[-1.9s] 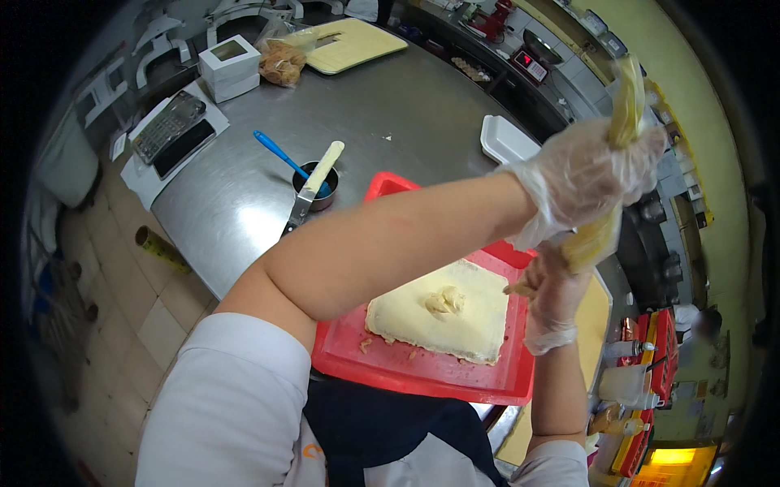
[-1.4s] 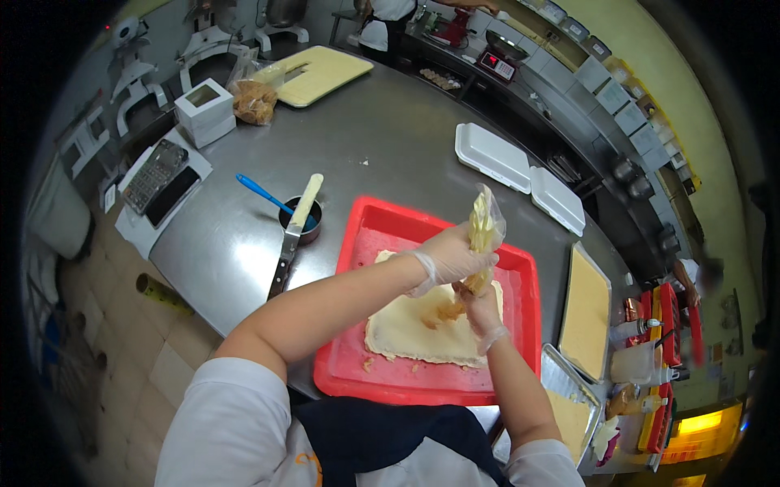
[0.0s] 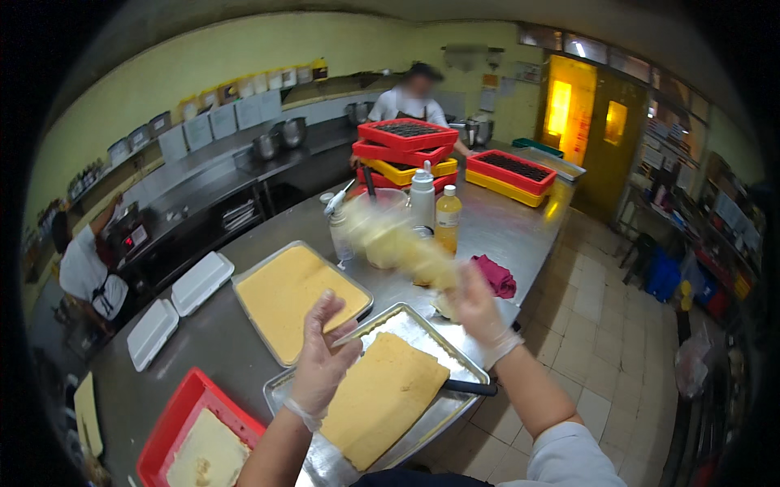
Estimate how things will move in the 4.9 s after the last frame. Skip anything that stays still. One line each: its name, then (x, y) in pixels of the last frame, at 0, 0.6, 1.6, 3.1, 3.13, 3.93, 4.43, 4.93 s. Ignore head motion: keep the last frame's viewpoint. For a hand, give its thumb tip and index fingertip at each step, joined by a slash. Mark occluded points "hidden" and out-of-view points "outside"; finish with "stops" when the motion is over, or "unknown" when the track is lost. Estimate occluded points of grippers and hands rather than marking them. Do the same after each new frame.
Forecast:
piping bag of cream: (396, 243) (440, 295) (429, 291) stops
offset spatula with wooden handle: outside outside outside (189, 452) (193, 449) (241, 444) (228, 442) (217, 471)
red plastic tray holding frosted cake: (205, 448) (205, 448) (205, 448) (216, 467) (216, 466) (239, 450) (232, 449) (212, 453)
left hand: (361, 345)/(339, 304) (341, 373)/(330, 354) (295, 407)/(284, 392) outside outside outside/(154, 478) outside outside/(145, 485)
right hand: (442, 285)/(442, 262) (473, 306)/(469, 293) (435, 294)/(432, 283) outside/(169, 476) outside/(179, 471) (243, 456)/(240, 446) (228, 459)/(226, 446) (216, 484)/(206, 469)

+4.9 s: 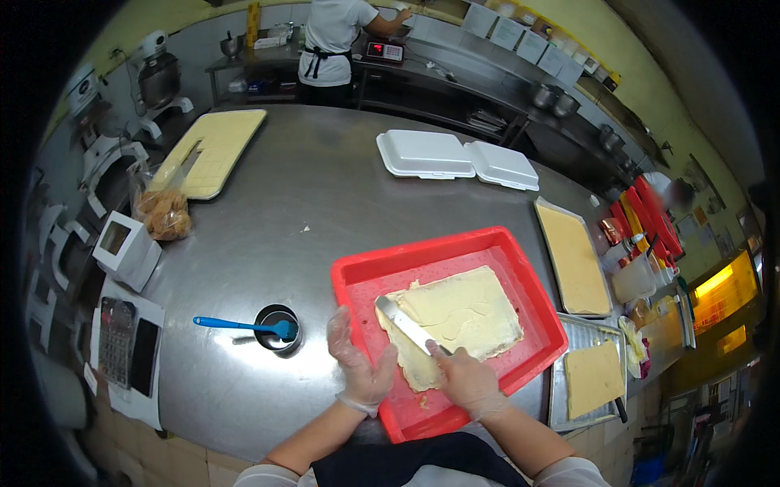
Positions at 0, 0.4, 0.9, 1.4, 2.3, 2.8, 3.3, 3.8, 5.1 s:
offset spatula with wooden handle: (427, 343) (498, 307) (503, 300) (504, 307) (440, 299) (455, 282) (437, 321) (455, 336) (448, 287)
left hand: (388, 349)/(339, 319) (395, 338)/(365, 304) (398, 337)/(372, 302) (398, 382)/(389, 351) (399, 371)/(403, 352) (416, 370)/(414, 349) (397, 362)/(400, 341) (389, 347)/(393, 341) (396, 352)/(403, 341)
right hand: (449, 366)/(440, 341) (502, 328)/(498, 310) (508, 317)/(502, 303) (502, 324)/(500, 312) (460, 314)/(449, 301) (471, 298)/(458, 286) (465, 339)/(445, 321) (475, 351)/(461, 335) (454, 300)/(447, 286)

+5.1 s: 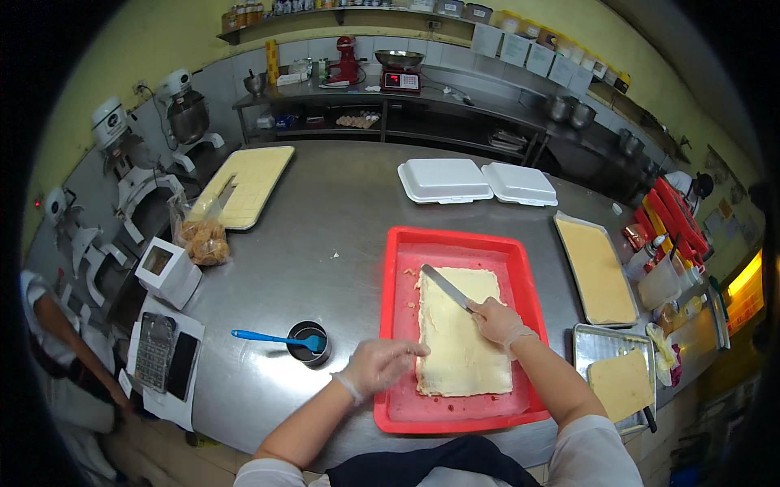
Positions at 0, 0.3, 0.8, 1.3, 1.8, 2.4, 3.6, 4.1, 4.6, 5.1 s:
offset spatula with wooden handle: (466, 303) (451, 358) (493, 334) (486, 315) (507, 312) (458, 317) (313, 366) stops
left hand: (413, 362)/(421, 353) (437, 420)/(435, 400) (389, 370)/(388, 350) (399, 360)/(405, 346) (390, 358)/(404, 348) (378, 340)/(393, 340) (256, 444)/(281, 431) (260, 455)/(275, 442) outside outside
right hand: (475, 317)/(468, 304) (471, 372)/(459, 358) (516, 344)/(499, 331) (504, 323)/(489, 313) (526, 326)/(515, 315) (475, 331)/(462, 320) (317, 365)/(310, 367) (346, 357)/(332, 362) (454, 414)/(419, 418) (545, 474)/(521, 475)

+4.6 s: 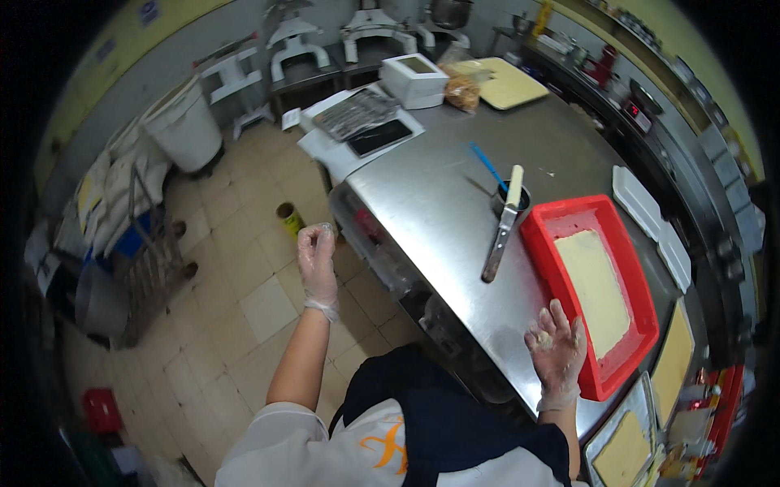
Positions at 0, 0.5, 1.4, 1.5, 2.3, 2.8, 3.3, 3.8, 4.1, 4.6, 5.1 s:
white paper towel: hidden hidden hidden hidden hidden hidden hidden hidden hidden (406, 359) (554, 432)
left hand: (330, 235)/(329, 234) (389, 341)/(387, 338) (399, 298)/(407, 299) (402, 298)/(411, 298) (433, 308)/(436, 303) (426, 305)/(427, 301) (423, 298)/(423, 294) (421, 294)/(420, 292) (415, 292)/(414, 289) (419, 337)/(427, 333) (550, 439)/(563, 424)
right hand: (582, 317)/(554, 304) (561, 450)/(544, 436) (491, 417)/(491, 418) (492, 414)/(492, 416) (483, 419)/(486, 421) (468, 433)/(471, 433) (448, 447)/(454, 447) (415, 467)/(420, 464) (410, 470)/(410, 470) (501, 413)/(500, 402) (545, 464)/(583, 427)

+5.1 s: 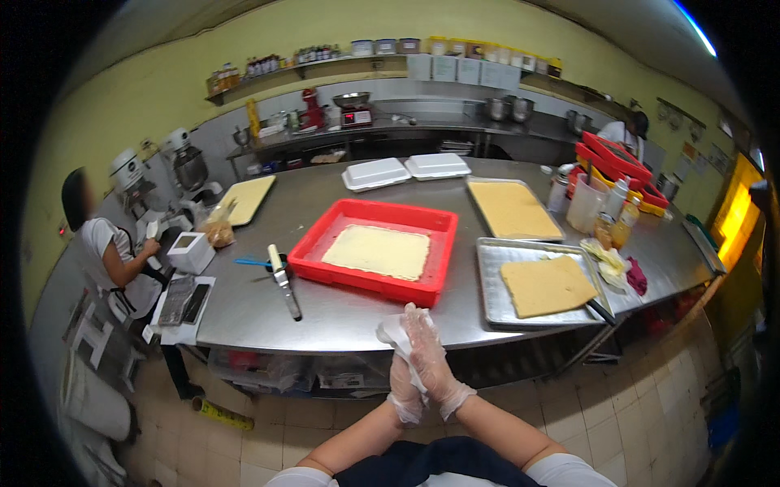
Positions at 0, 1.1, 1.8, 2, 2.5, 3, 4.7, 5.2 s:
red plastic tray holding frosted cake: (377, 250) (377, 250) (377, 250) (377, 250) (378, 251) (401, 272) (385, 266) (385, 266)
white paper towel: (400, 338) (400, 335) (316, 252) (313, 259) (264, 272) (245, 306) (241, 300) (241, 300)
left hand: (412, 345)/(418, 330) (397, 330)/(405, 340) (315, 265)/(327, 251) (309, 267)/(320, 249) (258, 270)/(270, 276) (240, 306)/(228, 298) (523, 285)/(518, 286) (525, 284)/(522, 283)
right hand: (408, 357)/(410, 314) (403, 345)/(397, 323) (317, 249)/(325, 234) (324, 239)/(317, 237) (307, 278)/(305, 270) (412, 305)/(404, 292) (574, 296)/(572, 291) (569, 286)/(571, 287)

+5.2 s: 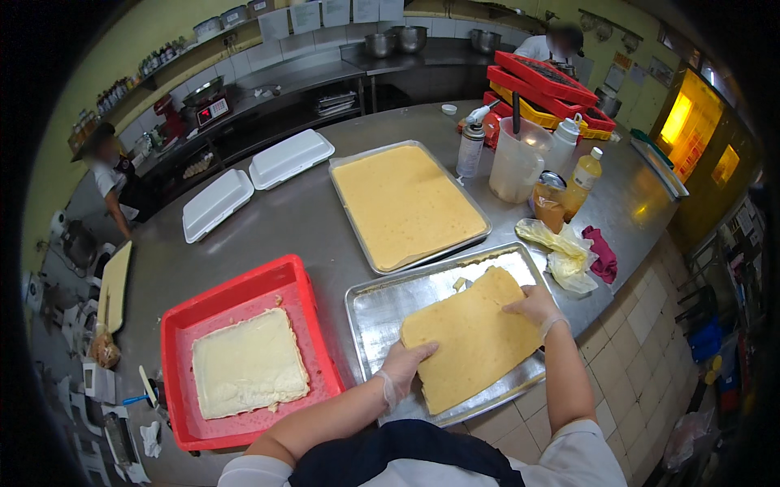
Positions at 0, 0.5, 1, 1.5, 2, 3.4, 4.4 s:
trimmed sponge cake sheet: (473, 338) (460, 316) (447, 348) (449, 344) (380, 324) (243, 365) (238, 365)
left hand: (435, 345)/(433, 333) (392, 338)/(402, 322) (380, 376)/(374, 336) (406, 345)/(410, 332) (322, 326)/(317, 294) (210, 374)/(197, 357) (182, 377)/(176, 360)
right hand: (507, 306)/(511, 300) (535, 305)/(533, 300) (522, 336)/(503, 330) (504, 339)/(498, 329) (476, 323)/(469, 296) (303, 350)/(305, 308) (223, 387)/(214, 347)

